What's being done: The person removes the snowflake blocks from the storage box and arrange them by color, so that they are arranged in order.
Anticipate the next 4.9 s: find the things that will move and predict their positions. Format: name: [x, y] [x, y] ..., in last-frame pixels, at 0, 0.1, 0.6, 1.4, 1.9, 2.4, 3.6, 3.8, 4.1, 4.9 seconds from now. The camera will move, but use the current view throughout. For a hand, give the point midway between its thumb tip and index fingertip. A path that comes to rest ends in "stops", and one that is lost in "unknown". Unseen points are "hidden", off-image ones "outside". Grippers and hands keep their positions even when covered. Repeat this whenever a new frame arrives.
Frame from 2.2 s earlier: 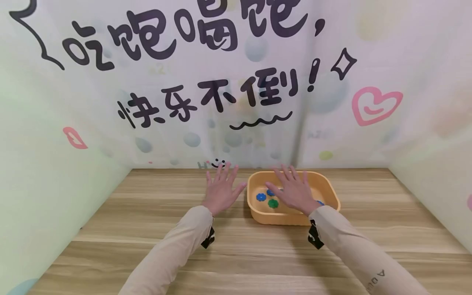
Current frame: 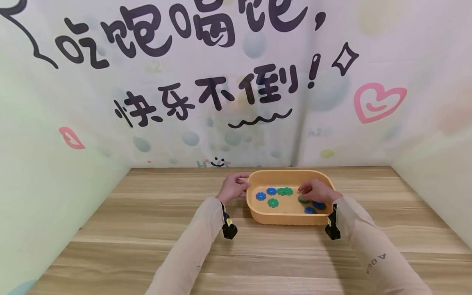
green snowflake block: [303, 200] [301, 198] [300, 198] [297, 196] [282, 204] [260, 227] [251, 239] stops
right hand: [298, 195] [298, 197] [298, 199] [298, 192] [281, 200] [261, 224] [252, 235] [252, 234] [252, 234] [257, 227]

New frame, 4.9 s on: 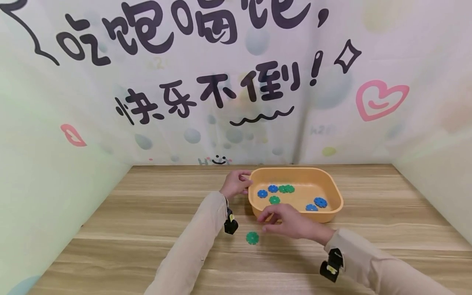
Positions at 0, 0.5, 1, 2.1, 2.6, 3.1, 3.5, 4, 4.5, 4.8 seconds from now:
green snowflake block: [274, 200] [274, 200] [274, 200] [273, 201] [272, 200] [274, 201] [272, 201] [267, 201] [270, 200] [269, 209]
right hand: [259, 225] [264, 186] [267, 186] [272, 197] [272, 200] [274, 200] [272, 198] [266, 198] [269, 197] [269, 206]

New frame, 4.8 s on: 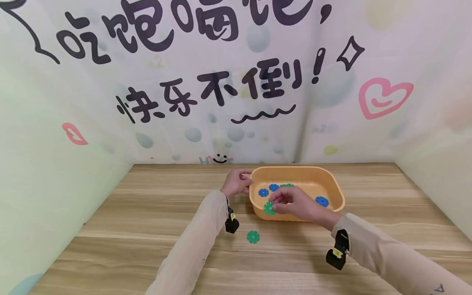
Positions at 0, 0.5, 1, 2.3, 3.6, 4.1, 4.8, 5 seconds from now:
green snowflake block: [270, 208] [270, 234] [269, 239] stops
right hand: [270, 206] [268, 230] [268, 234] [269, 231] [288, 176] [285, 180] [285, 186] [286, 188]

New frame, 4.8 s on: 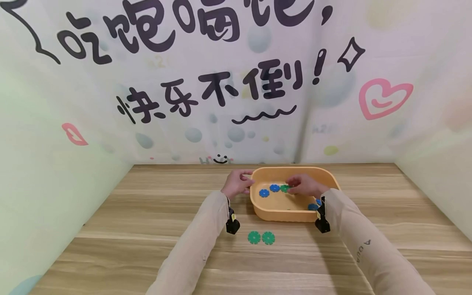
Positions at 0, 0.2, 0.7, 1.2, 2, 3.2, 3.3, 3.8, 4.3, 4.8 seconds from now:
green snowflake block: [290, 189] [288, 190] [289, 192] [292, 194] [288, 198] [285, 242] [285, 242] [284, 238] stops
right hand: [286, 186] [286, 188] [287, 192] [290, 192] [287, 195] [283, 237] [283, 237] [283, 233] [283, 233] [281, 225]

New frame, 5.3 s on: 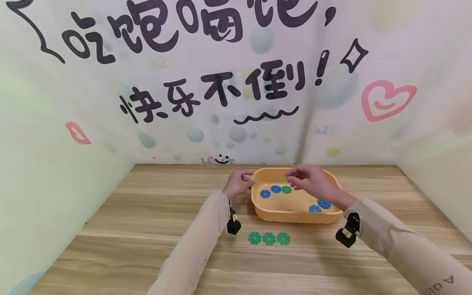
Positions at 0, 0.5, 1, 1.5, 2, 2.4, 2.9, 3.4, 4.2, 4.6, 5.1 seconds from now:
green snowflake block: [287, 189] [287, 189] [287, 189] [285, 191] [284, 198] [284, 199] [284, 199] [284, 199] [290, 200] [296, 209] [303, 238]
right hand: [286, 180] [287, 181] [284, 185] [282, 190] [282, 196] [283, 199] [284, 199] [285, 198] [290, 197] [296, 206] [303, 233]

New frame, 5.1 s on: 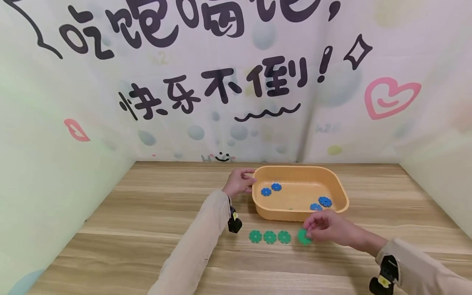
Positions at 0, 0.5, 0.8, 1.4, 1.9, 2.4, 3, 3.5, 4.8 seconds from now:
right hand: [305, 232] [302, 234] [301, 233] [299, 233] [304, 230] [308, 197] [302, 194] [301, 205] [284, 209]

